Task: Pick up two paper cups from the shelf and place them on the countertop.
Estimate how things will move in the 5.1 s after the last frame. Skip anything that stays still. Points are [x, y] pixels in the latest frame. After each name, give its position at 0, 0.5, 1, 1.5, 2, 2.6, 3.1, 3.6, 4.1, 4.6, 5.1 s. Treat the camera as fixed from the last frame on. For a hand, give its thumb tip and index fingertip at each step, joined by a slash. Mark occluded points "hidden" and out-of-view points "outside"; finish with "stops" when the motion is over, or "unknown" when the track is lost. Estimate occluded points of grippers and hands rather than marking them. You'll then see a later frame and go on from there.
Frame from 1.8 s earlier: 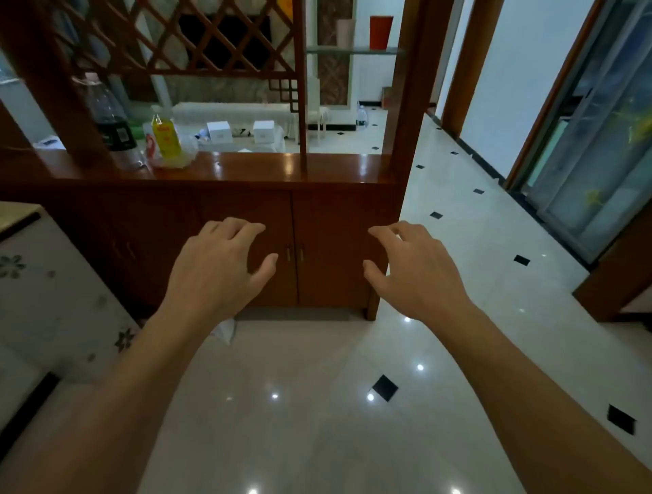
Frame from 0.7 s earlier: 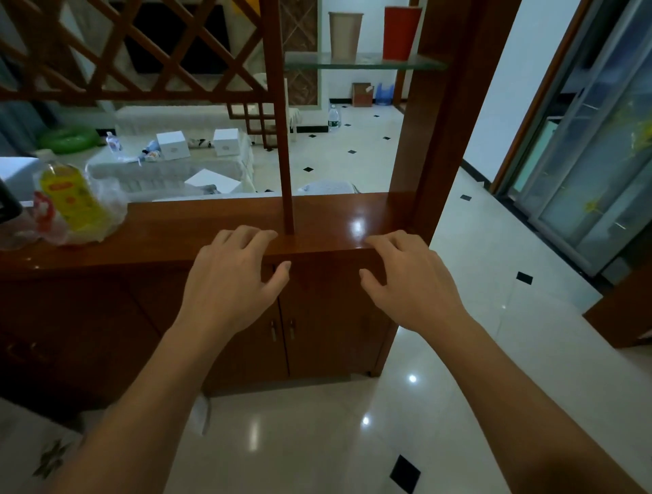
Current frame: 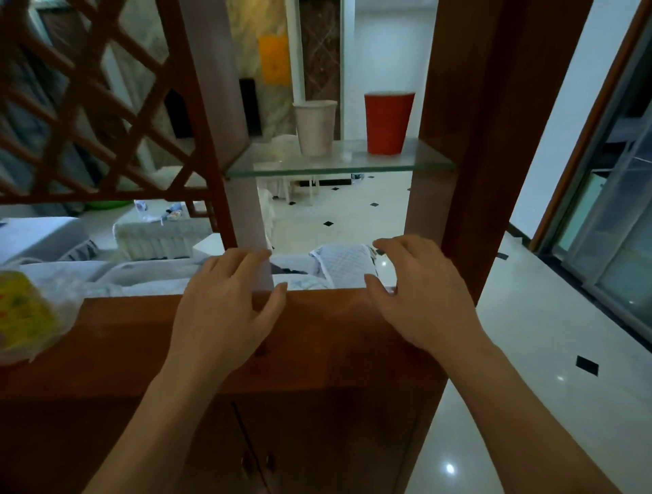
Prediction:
white paper cup: [316, 128] [316, 128] [316, 128] [318, 120] [285, 124] [216, 247] [34, 401] hidden hidden hidden hidden
red paper cup: [387, 123] [387, 123] [387, 123] [387, 120] [390, 119] [333, 225] [184, 310] outside hidden hidden hidden
left hand: [285, 287]/[268, 256] [300, 146]/[278, 106] [328, 117]/[289, 85] [338, 119]/[308, 102] [306, 126]/[276, 100] [242, 256]/[212, 223] [86, 399]/[13, 382] unknown
right hand: [366, 277]/[377, 248] [383, 152]/[406, 115] [368, 123]/[417, 97] [364, 116]/[399, 95] [368, 123]/[404, 87] [310, 238]/[340, 202] [164, 343]/[185, 280] outside unknown

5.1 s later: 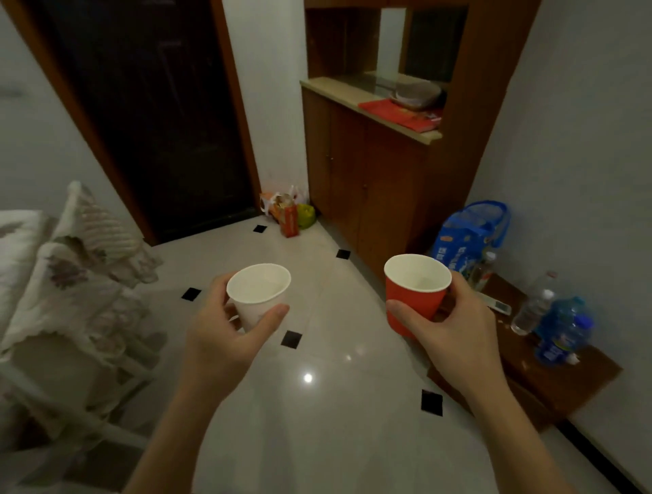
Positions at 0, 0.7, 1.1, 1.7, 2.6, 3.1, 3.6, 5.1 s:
white paper cup: [260, 294] [210, 186] [203, 144] [230, 106] [249, 78] [304, 75] [348, 77] [367, 83]
red paper cup: [415, 293] [309, 180] [281, 144] [284, 106] [288, 87] [337, 88] [371, 89] [386, 96]
left hand: [287, 317]/[255, 276] [225, 191]/[205, 179] [213, 147]/[200, 139] [238, 109]/[227, 101] [252, 79]/[249, 75] [304, 75]/[305, 72] [346, 76]/[351, 74] [356, 89]/[361, 86]
right hand: [394, 309]/[425, 262] [291, 178]/[309, 159] [263, 138]/[282, 125] [272, 101]/[284, 92] [275, 78]/[288, 74] [322, 77]/[335, 74] [357, 79]/[369, 74] [369, 89]/[382, 84]

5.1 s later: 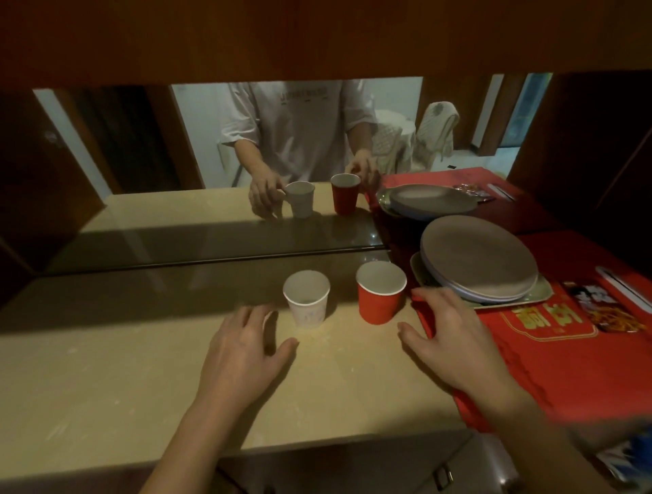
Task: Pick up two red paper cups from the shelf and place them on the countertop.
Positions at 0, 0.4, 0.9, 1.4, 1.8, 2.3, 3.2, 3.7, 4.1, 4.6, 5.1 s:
left hand: [294, 342]/[271, 311] [314, 383]/[293, 351] outside/[411, 438] outside unknown
right hand: [400, 328]/[412, 289] [415, 368]/[425, 331] outside unknown

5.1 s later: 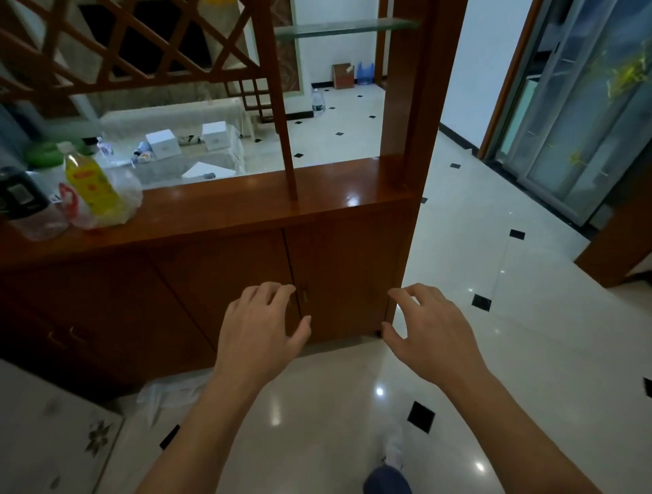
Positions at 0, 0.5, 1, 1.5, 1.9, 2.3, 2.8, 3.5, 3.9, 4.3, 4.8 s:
red paper cup: hidden hidden hidden outside outside outside outside outside outside [274, 17] [70, 91]
red paper cup: hidden hidden hidden outside outside outside outside outside outside outside [177, 57]
left hand: [308, 318]/[291, 290] [338, 175]/[321, 161] [335, 57]/[318, 40] outside outside outside outside outside outside [295, 21]/outside [108, 84]/[37, 52]
right hand: [385, 329]/[395, 300] [385, 179]/[389, 164] [386, 61]/[390, 38] outside outside outside outside outside outside [355, 2]/outside [173, 63]/[165, 23]

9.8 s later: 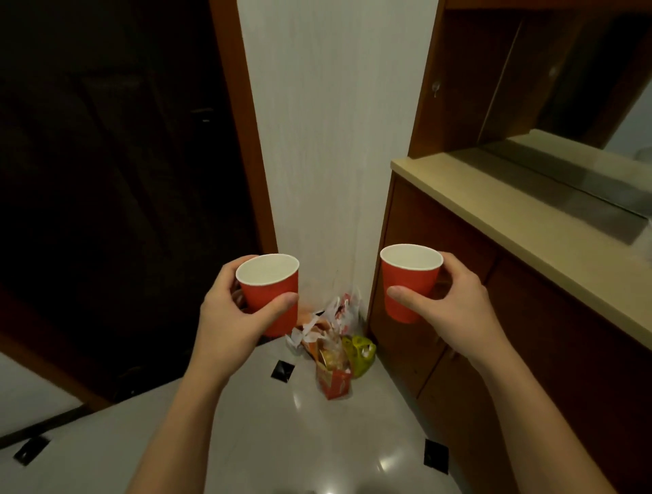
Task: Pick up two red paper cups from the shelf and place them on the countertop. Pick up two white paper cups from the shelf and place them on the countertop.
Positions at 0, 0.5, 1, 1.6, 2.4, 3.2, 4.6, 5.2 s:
red paper cup: [270, 293] [337, 187] [458, 150] [541, 150] [534, 162] [531, 167] hidden hidden
red paper cup: [410, 282] [436, 194] [537, 170] [598, 170] [589, 181] [584, 186] hidden hidden
left hand: [291, 301]/[259, 255] [347, 201]/[334, 175] [465, 164]/[454, 145] [543, 173]/[542, 157] [531, 189]/[530, 172] [499, 196]/[501, 186] outside unknown
right hand: [394, 292]/[416, 250] [423, 202]/[453, 186] [520, 177]/[558, 171] [575, 183]/[613, 184] [560, 198]/[598, 198] [561, 228]/[598, 225] outside unknown

